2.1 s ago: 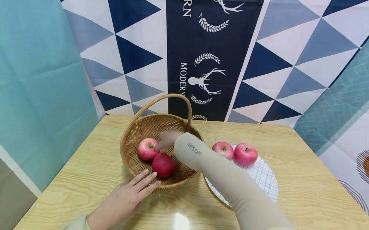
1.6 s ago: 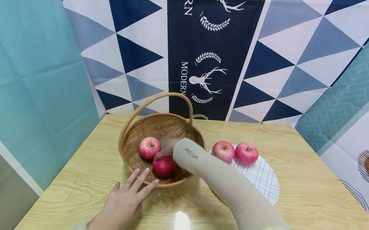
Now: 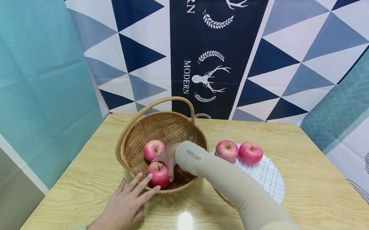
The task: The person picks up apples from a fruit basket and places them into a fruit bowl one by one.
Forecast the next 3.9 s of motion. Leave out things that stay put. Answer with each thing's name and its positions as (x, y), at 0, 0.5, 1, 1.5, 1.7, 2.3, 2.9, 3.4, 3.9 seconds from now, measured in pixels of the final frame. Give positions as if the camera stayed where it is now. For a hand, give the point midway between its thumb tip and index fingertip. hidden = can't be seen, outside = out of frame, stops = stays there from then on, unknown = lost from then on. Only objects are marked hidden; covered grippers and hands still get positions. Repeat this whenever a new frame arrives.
red apple: (159, 174) (156, 174) (158, 174) (161, 167) (164, 161) (182, 151) (188, 143) (204, 141) (234, 142)
left hand: (157, 194) (160, 195) (160, 204) (156, 203) (156, 204) (158, 203) stops
right hand: (167, 175) (163, 176) (164, 173) (166, 166) (169, 161) (187, 152) (194, 143) (206, 139) (237, 143)

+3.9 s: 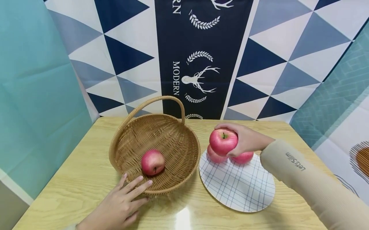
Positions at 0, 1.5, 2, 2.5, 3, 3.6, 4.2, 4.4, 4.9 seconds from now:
red apple: (224, 142) (258, 148) (251, 155) (249, 166) (248, 171) (247, 170) (248, 173) stops
right hand: (226, 143) (261, 147) (256, 154) (254, 165) (252, 169) (251, 172) (252, 175) stops

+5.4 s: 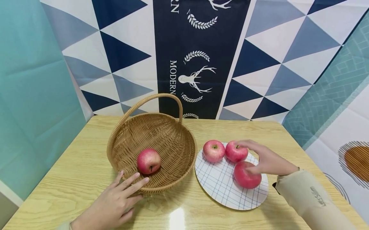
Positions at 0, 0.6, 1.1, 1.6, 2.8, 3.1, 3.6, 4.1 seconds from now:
pink-red apple: (149, 162) (149, 162) (149, 162) (149, 162) (149, 162) (149, 161) (149, 163) (155, 167)
right hand: (243, 157) (210, 152) (181, 153) (170, 151) (152, 153) (152, 157) (149, 163) (156, 168)

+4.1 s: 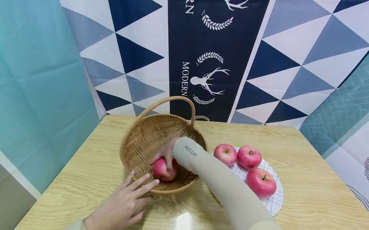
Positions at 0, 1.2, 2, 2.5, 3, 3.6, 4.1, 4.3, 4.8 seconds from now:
pink-red apple: (165, 169) (166, 172) (172, 162) (177, 154) (174, 146) (177, 148) (188, 143) (192, 141) (216, 145)
right hand: (166, 170) (166, 175) (171, 164) (176, 155) (174, 148) (180, 144) (193, 139) (197, 138) (221, 141)

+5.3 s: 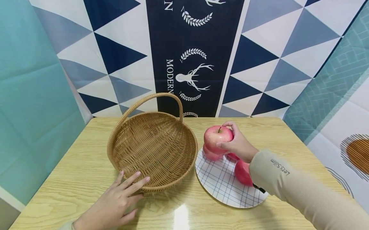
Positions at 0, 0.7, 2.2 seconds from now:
pink-red apple: (219, 141) (213, 160) (214, 169)
left hand: (146, 204) (145, 204) (146, 196)
right hand: (224, 135) (222, 156) (219, 162)

